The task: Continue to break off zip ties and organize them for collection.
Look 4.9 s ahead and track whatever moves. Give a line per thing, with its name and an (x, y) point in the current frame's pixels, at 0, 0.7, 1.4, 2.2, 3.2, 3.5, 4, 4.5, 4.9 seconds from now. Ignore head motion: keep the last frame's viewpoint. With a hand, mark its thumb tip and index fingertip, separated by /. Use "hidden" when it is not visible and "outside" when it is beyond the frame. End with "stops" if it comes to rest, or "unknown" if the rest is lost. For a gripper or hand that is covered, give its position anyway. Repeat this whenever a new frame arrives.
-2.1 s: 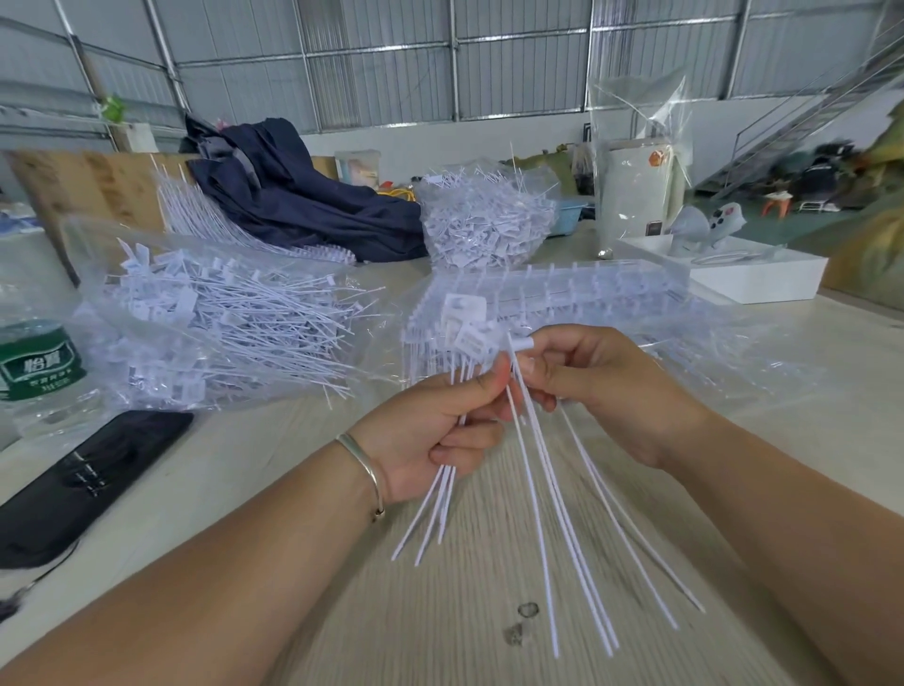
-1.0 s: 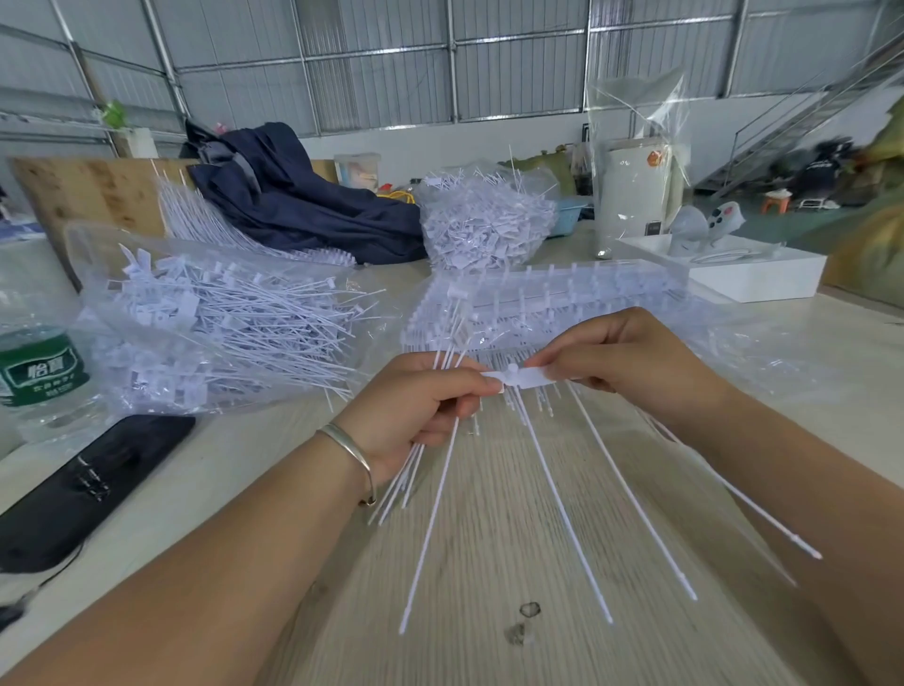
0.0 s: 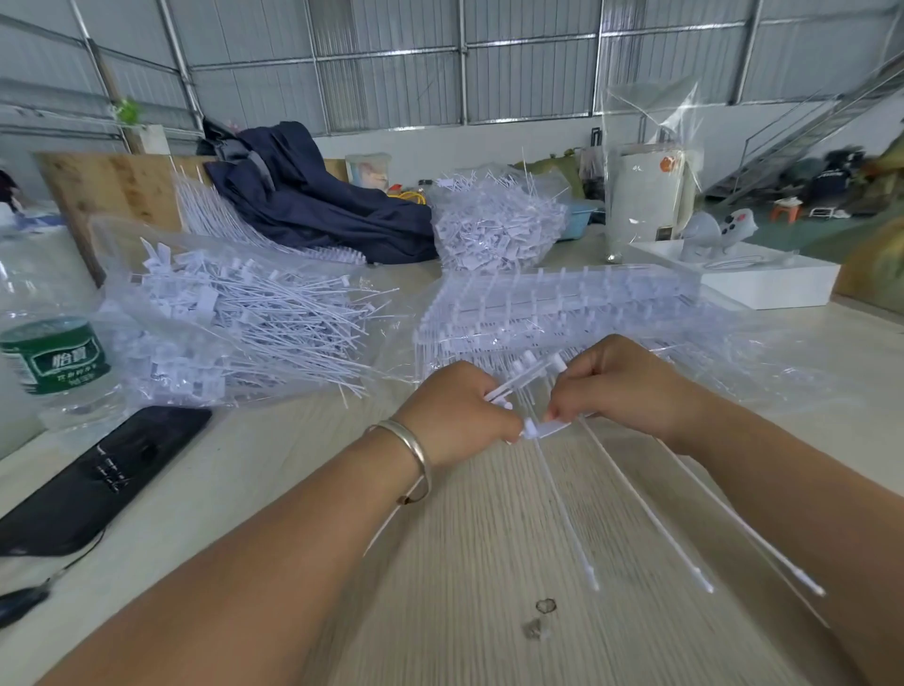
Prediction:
bunch of white zip ties: (494, 396) (510, 379) (465, 370) (440, 404) (461, 409) (496, 387) (455, 398) (475, 413) (466, 385)
short strip of joined white zip ties: (586, 446) (573, 443) (599, 435) (565, 431) (582, 420) (578, 449) (586, 413) (584, 415) (564, 441)
left hand: (519, 429)/(497, 435) (504, 384)/(486, 404) (490, 360)/(470, 390) (514, 386)/(487, 380) (533, 372)/(527, 387) (551, 402)/(522, 421) (515, 368)/(523, 384) (537, 363)/(562, 382) (520, 401)/(508, 422)
right hand: (551, 409)/(555, 418) (522, 388)/(554, 394) (560, 376)/(552, 377) (550, 371)/(545, 359) (550, 359)/(567, 366) (537, 392)/(550, 386) (554, 356)/(552, 351) (551, 363)/(528, 354) (540, 376)/(542, 383)

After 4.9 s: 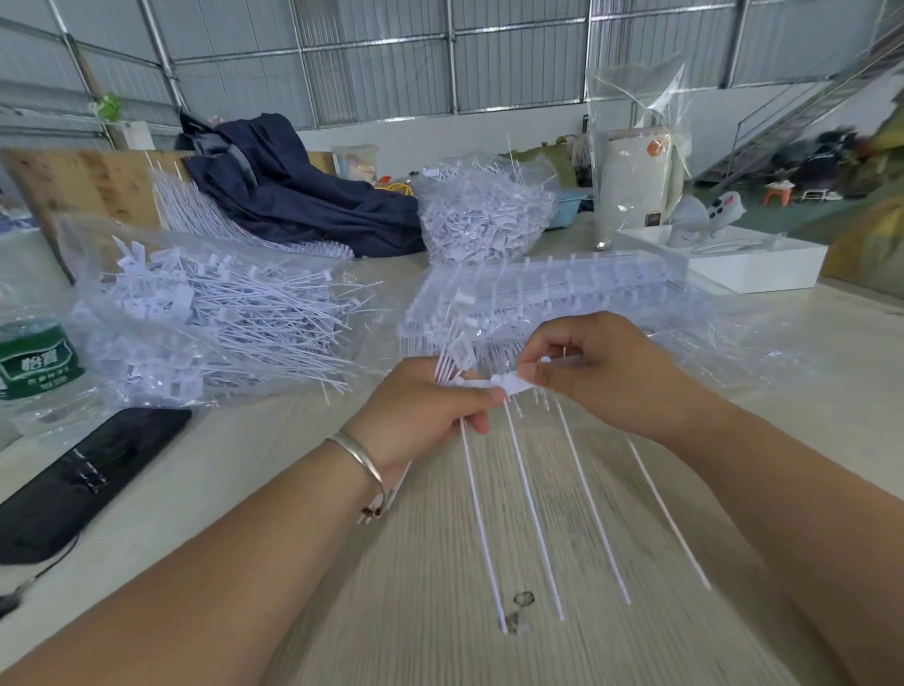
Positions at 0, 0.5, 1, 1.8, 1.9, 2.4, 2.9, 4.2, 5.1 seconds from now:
bunch of white zip ties: (444, 378) (433, 393) (488, 396) (432, 377) (431, 376) (414, 396) (408, 390) (412, 392) (430, 375)
short strip of joined white zip ties: (544, 431) (559, 430) (587, 454) (562, 425) (550, 431) (533, 440) (522, 418) (513, 408) (512, 436)
left hand: (500, 392)/(486, 414) (507, 378)/(497, 396) (503, 450)/(491, 444) (476, 407)/(454, 401) (471, 387)/(453, 395) (494, 346)/(479, 382) (489, 366)/(465, 383) (487, 356)/(473, 373) (489, 378)/(476, 397)
right hand: (520, 367)/(521, 373) (539, 364)/(519, 364) (533, 413)/(523, 428) (555, 378)/(538, 376) (543, 391)/(523, 378) (539, 394)/(519, 382) (532, 369)/(531, 371) (528, 346)/(535, 346) (515, 369)/(515, 373)

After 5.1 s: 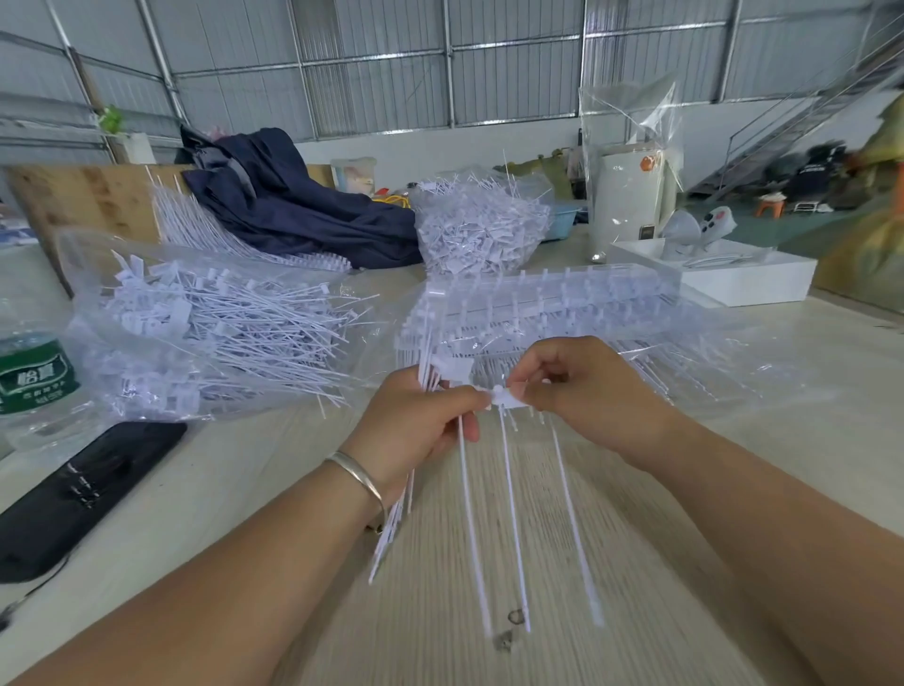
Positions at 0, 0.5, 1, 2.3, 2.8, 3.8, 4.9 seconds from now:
bunch of white zip ties: (425, 389) (422, 403) (428, 399) (424, 384) (429, 405) (434, 405) (433, 391)
short strip of joined white zip ties: (507, 450) (510, 439) (519, 441) (577, 426) (507, 435) (513, 416) (533, 412)
left hand: (484, 392)/(471, 412) (487, 380)/(478, 393) (485, 394)/(487, 395) (477, 396)/(462, 396) (499, 381)/(476, 386) (500, 352)/(498, 374) (499, 362)/(495, 396)
right hand: (510, 383)/(510, 387) (508, 371)/(511, 378) (534, 384)/(513, 385) (574, 394)/(541, 391) (522, 395)/(499, 369) (518, 352)/(504, 375) (527, 336)/(510, 352)

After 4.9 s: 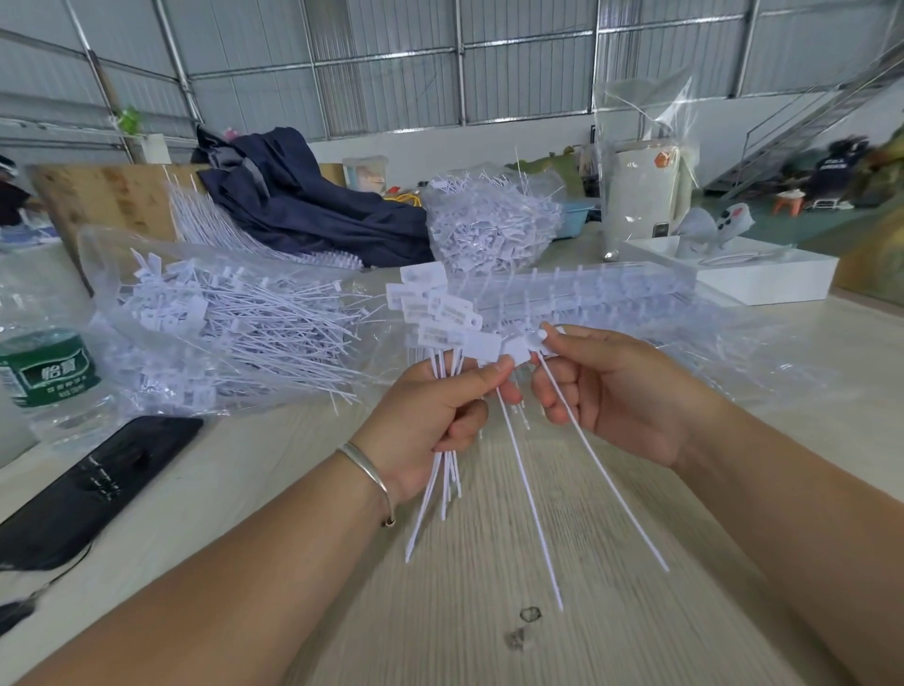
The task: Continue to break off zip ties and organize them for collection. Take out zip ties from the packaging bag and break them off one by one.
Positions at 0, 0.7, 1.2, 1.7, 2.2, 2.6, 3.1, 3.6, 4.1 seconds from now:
bunch of white zip ties: (445, 389) (468, 389) (442, 394) (468, 413) (435, 368) (411, 345) (364, 251) (251, 303) hidden
short strip of joined white zip ties: (545, 410) (549, 424) (579, 408) (490, 404) hidden hidden hidden hidden hidden
left hand: (512, 360)/(507, 395) (504, 429)/(489, 445) (509, 397)/(496, 391) (506, 353)/(526, 395) (443, 289)/(452, 369) (453, 303)/(463, 371) (402, 340)/(396, 357) (333, 359)/(334, 359) (404, 371)/(403, 382)
right hand: (540, 334)/(523, 351) (530, 398)/(553, 428) (546, 330)/(567, 364) (516, 354)/(531, 366) (471, 409)/(439, 434) (463, 398)/(498, 437) (401, 280)/(430, 324) (277, 315)/(297, 324) (376, 230)/(398, 262)

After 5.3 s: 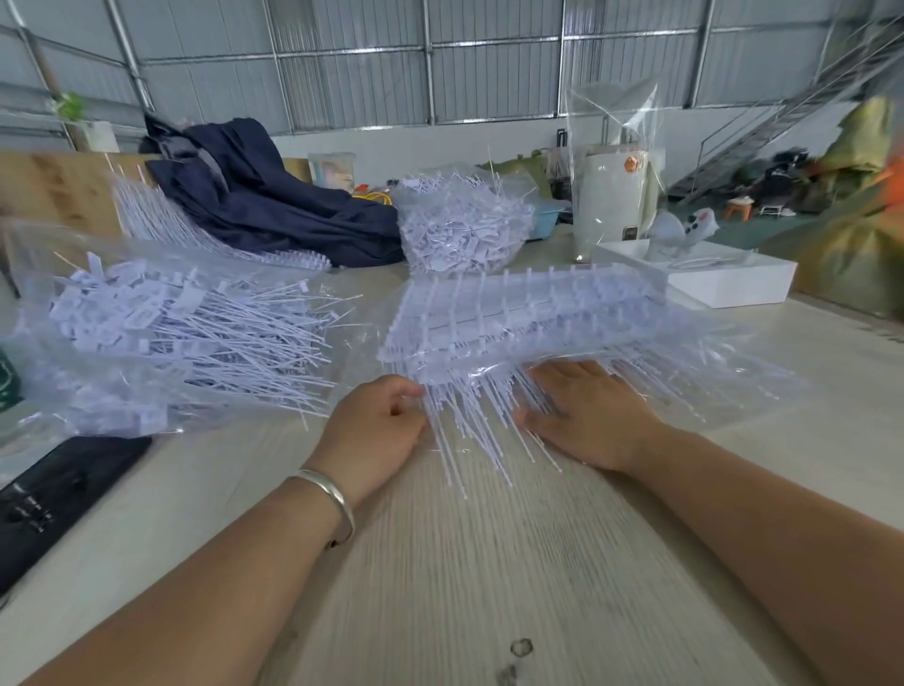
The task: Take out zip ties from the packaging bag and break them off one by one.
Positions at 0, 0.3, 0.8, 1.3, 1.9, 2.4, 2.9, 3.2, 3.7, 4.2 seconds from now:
long strip of joined white zip ties: hidden hidden hidden hidden (487, 355) (483, 356) (516, 397) (539, 431) (611, 532) (619, 525)
left hand: (415, 407)/(433, 390) (400, 398)/(419, 394) (420, 359)/(419, 368) (454, 354)/(450, 357) (470, 336)/(461, 338) (457, 347)/(480, 353) (481, 376)/(497, 375) (475, 413)/(486, 410) (521, 503)/(521, 468) (482, 516)/(477, 512)
right hand: (514, 405)/(522, 356) (560, 384)/(527, 348) (584, 378)/(549, 346) (557, 374)/(540, 350) (536, 368)/(521, 354) (534, 361)/(521, 365) (502, 343)/(516, 352) (501, 337)/(507, 354) (563, 368)/(548, 381) (514, 449)/(583, 472)

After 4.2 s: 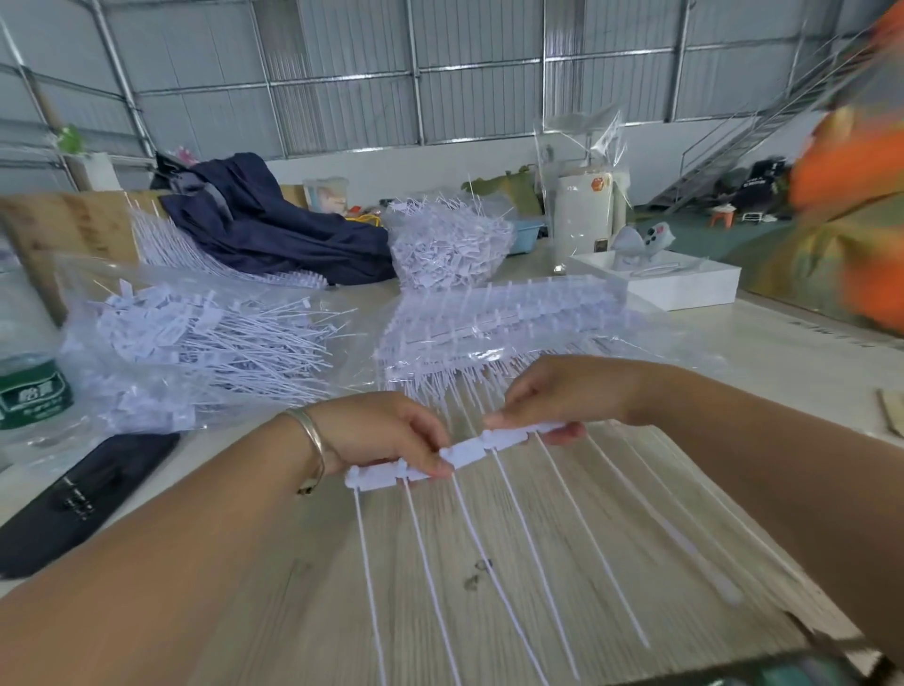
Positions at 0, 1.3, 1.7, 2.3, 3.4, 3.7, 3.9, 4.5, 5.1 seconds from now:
long strip of joined white zip ties: (558, 474) (572, 426) (544, 430) (562, 436) (571, 428) (570, 434) (569, 434) (539, 434) (557, 427)
small bunch of white zip ties: hidden hidden hidden hidden (407, 464) (392, 473) (391, 469) (411, 460) (387, 456)
left hand: (455, 475)/(450, 471) (443, 404)/(444, 410) (467, 397)/(474, 393) (446, 411)/(452, 407) (437, 410)/(437, 401) (440, 378)/(436, 412) (464, 401)/(456, 411) (463, 390)/(453, 393) (441, 388)/(426, 400)
right hand: (477, 420)/(531, 435) (474, 385)/(529, 399) (459, 383)/(475, 417) (474, 385)/(510, 409) (472, 372)/(501, 390) (461, 395)/(487, 402) (456, 401)/(476, 403) (460, 387)/(475, 408) (477, 368)/(514, 385)

